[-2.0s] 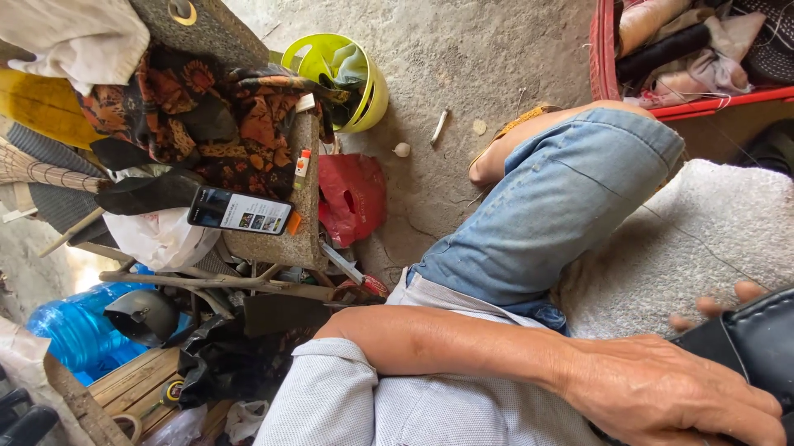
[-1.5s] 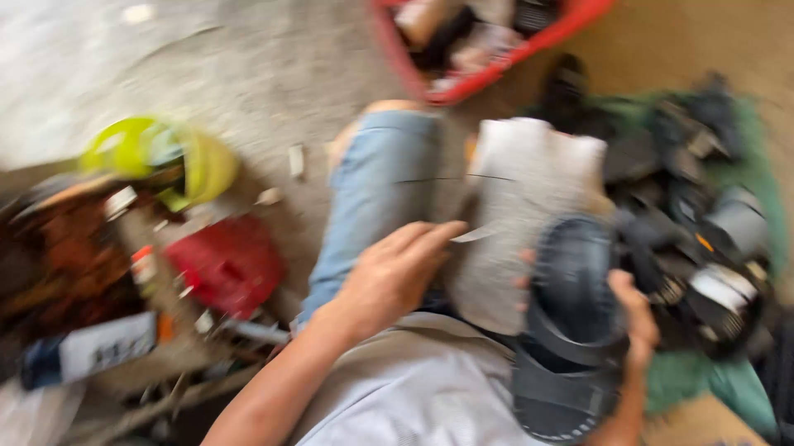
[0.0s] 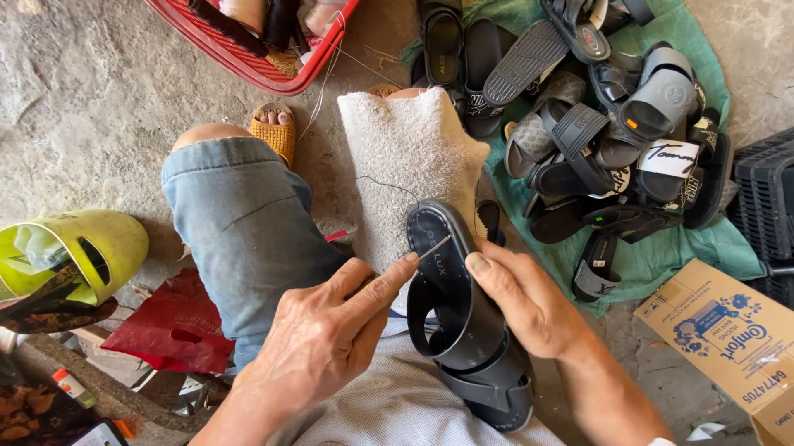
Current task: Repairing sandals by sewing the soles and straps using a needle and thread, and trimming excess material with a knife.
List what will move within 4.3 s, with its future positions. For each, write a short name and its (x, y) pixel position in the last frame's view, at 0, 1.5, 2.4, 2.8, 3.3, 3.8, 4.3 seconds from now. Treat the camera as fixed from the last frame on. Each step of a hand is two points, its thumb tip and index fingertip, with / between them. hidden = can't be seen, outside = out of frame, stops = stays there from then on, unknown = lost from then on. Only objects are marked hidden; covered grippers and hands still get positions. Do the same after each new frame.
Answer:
black strap sandal: (469, 316) (461, 367) (408, 350) (418, 352) (415, 350) (431, 358) (417, 322)
metal sewing awl: (428, 253) (402, 278) (348, 265) (362, 261) (295, 302) (243, 335) (283, 276)
black sewing thread: (385, 185) (385, 185) (388, 224) (401, 242) (374, 209) (349, 220) (324, 231)
left hand: (383, 302)/(410, 253) (403, 287)/(411, 272) (343, 276)/(355, 260) (362, 277)/(363, 264) (358, 271)/(357, 263) (281, 311)/(256, 317) (305, 278)/(295, 308)
right hand: (476, 264)/(442, 262) (552, 282)/(533, 262) (465, 247)/(460, 237) (462, 312)/(443, 319) (424, 265)/(396, 224) (430, 267)/(417, 248) (492, 287)/(478, 268)

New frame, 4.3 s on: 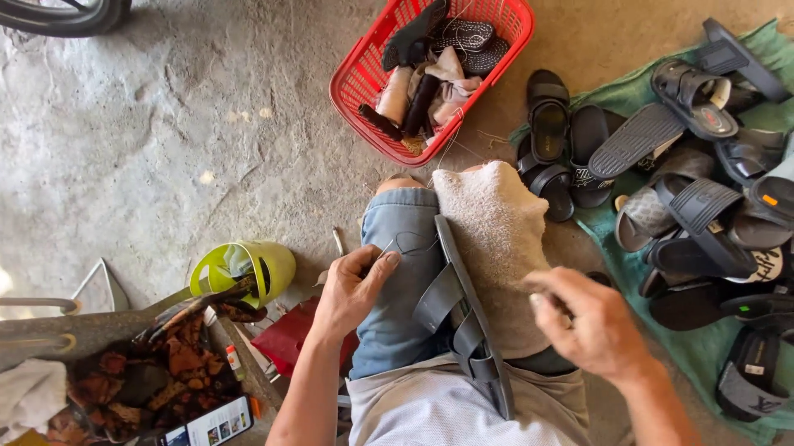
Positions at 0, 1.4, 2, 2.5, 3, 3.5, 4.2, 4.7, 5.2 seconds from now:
black strap sandal: (468, 316) (461, 305) (448, 312) (462, 310) (449, 302) (433, 308) (435, 301) (448, 293) (514, 329)
metal sewing awl: (380, 254) (421, 243) (393, 254) (423, 273) (421, 272) (368, 280) (424, 267) (429, 296) (455, 257)
black sewing thread: (412, 244) (421, 231) (423, 253) (510, 273) (404, 234) (389, 254) (381, 244) (452, 241) (452, 241)
left hand: (394, 258)/(382, 280) (427, 243)/(429, 239) (411, 264)/(409, 261) (425, 275)/(430, 269) (415, 275)/(427, 256) (358, 273)/(353, 240) (405, 264)/(413, 239) (408, 286)/(423, 243) (419, 287)/(436, 252)
right hand: (536, 302)/(526, 283) (468, 252)/(465, 219) (511, 291)/(506, 312) (566, 271)/(558, 295) (501, 270)/(497, 297) (569, 308)/(573, 288) (528, 306)/(530, 329) (483, 275)/(471, 232) (537, 272)/(476, 264)

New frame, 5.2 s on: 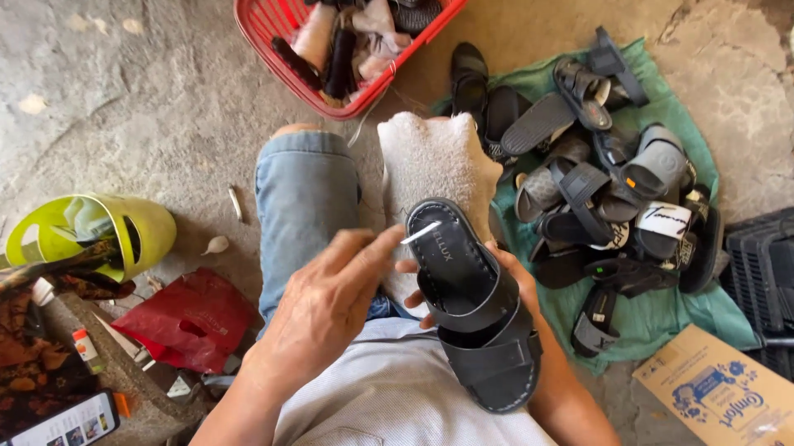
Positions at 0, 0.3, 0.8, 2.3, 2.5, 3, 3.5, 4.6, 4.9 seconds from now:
black strap sandal: (475, 306) (481, 310) (478, 303) (465, 310) (471, 318) (433, 336) (434, 334) (449, 331) (457, 329)
metal sewing awl: (418, 234) (444, 246) (447, 242) (448, 248) (447, 245) (402, 252) (401, 251) (417, 246) (409, 244)
black sewing thread: (397, 215) (397, 215) (397, 215) (397, 215) (397, 215) hidden hidden (487, 238) (479, 238)
left hand: (375, 273)/(397, 230) (407, 285)/(431, 251) (407, 283)/(435, 245) (415, 262)/(452, 229) (405, 263)/(445, 235) (392, 262)/(409, 250) (391, 263)/(409, 250) (395, 262)/(421, 242) (390, 269)/(414, 243)
right hand: (493, 243)/(428, 240) (498, 254)/(440, 257) (498, 254)/(437, 262) (465, 259)/(427, 246) (470, 265)/(437, 242) (581, 223)/(576, 217) (470, 275)/(469, 263) (455, 261)/(456, 238) (463, 266)/(458, 231)

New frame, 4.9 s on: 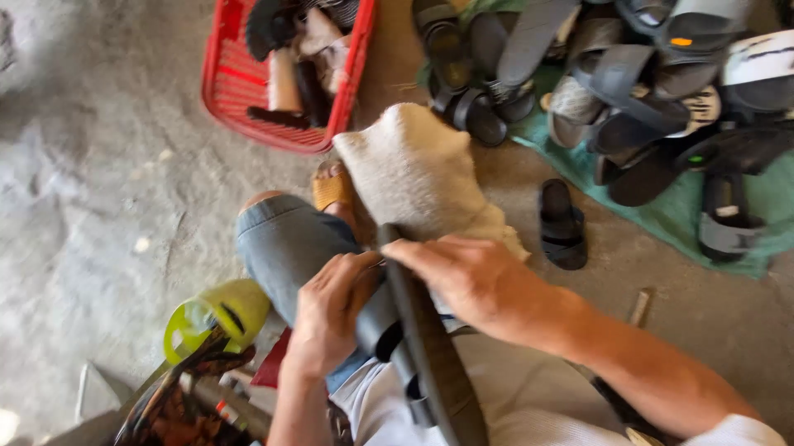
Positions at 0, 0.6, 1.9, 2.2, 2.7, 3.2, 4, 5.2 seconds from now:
black strap sandal: (428, 339) (408, 326) (396, 314) (416, 301) (413, 301) (371, 298) (333, 317) (407, 289)
metal sewing awl: (378, 260) (343, 266) (345, 270) (353, 268) (373, 236) (282, 309) (271, 334) (390, 251)
black sewing thread: (474, 216) (467, 219) hidden hidden (361, 236) (423, 222) (498, 205) (406, 230)
left hand: (369, 289)/(381, 258) (349, 276)/(337, 271) (347, 278)/(347, 250) (349, 272)/(351, 260) (363, 243)/(355, 238) (289, 329)/(291, 325) (264, 324)/(270, 323) (374, 298)/(374, 257)
right hand: (418, 273)/(388, 246) (392, 271)/(363, 253) (448, 303)/(431, 230) (451, 302)/(435, 262) (459, 296)/(439, 274) (417, 300)/(410, 263) (568, 182)/(580, 214) (511, 266)/(464, 250)

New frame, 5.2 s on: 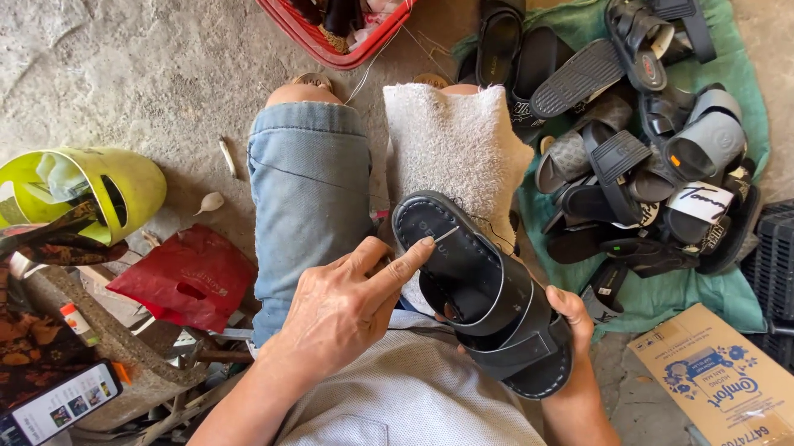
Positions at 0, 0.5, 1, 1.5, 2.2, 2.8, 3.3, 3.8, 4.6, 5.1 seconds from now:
black strap sandal: (484, 295) (494, 302) (484, 303) (482, 305) (457, 330) (469, 344) (462, 334) (483, 325) (430, 321) (439, 307)
metal sewing awl: (442, 238) (451, 244) (437, 238) (423, 239) (400, 244) (418, 244) (411, 235) (303, 280) (401, 233) (344, 223)
black sewing thread: (493, 229) (493, 229) (493, 229) (493, 229) hidden hidden (495, 282) (375, 253) (379, 238) (383, 227)
left hand: (394, 279)/(426, 237) (397, 286)/(435, 244) (386, 280)/(425, 237) (386, 280)/(433, 230) (381, 261)/(394, 243) (408, 254)/(415, 237) (409, 248)/(406, 234) (329, 287)/(296, 295) (382, 245)/(388, 229) (367, 234)/(378, 232)
right hand: (556, 299)/(496, 262) (558, 315)/(499, 255) (492, 344)/(472, 252) (467, 335)/(465, 248) (608, 181)/(635, 180) (488, 281)/(482, 266) (492, 252)/(480, 207) (475, 271)/(468, 249) (475, 353)/(481, 240) (504, 321)/(482, 279)

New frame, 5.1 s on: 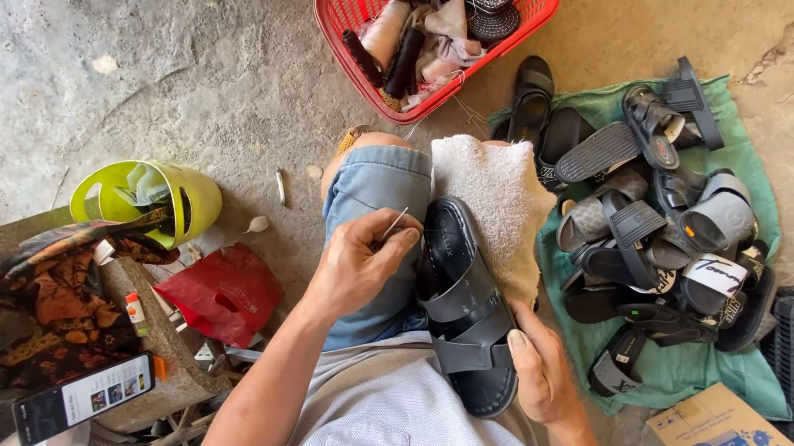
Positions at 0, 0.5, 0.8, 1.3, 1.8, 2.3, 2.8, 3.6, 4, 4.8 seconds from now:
black strap sandal: (465, 306) (465, 302) (468, 304) (474, 316) (477, 321) (480, 317) (466, 315) (459, 310) (465, 301) (487, 298)
metal sewing awl: (392, 227) (416, 247) (411, 248) (417, 209) (450, 220) (453, 225) (430, 238) (390, 263) (443, 280) (422, 233)
black sewing thread: (426, 233) (434, 255) (436, 259) hidden hidden hidden (319, 282) hidden hidden hidden
left hand: (410, 238)/(419, 239) (428, 267)/(428, 278) (432, 268)/(422, 280) (442, 231)/(440, 235) (444, 221)/(442, 196) (446, 240)/(448, 230) (352, 310)/(352, 320) (396, 260)/(397, 221) (420, 279)/(437, 249) (409, 261)/(416, 227)
right hand: (516, 339)/(498, 302) (507, 327)/(480, 296) (513, 322)/(482, 298) (519, 323)/(488, 303) (522, 324)/(491, 304) (522, 326)/(494, 305) (519, 335)/(498, 304) (611, 385)/(586, 346) (499, 358)/(506, 305) (529, 365)/(521, 319)

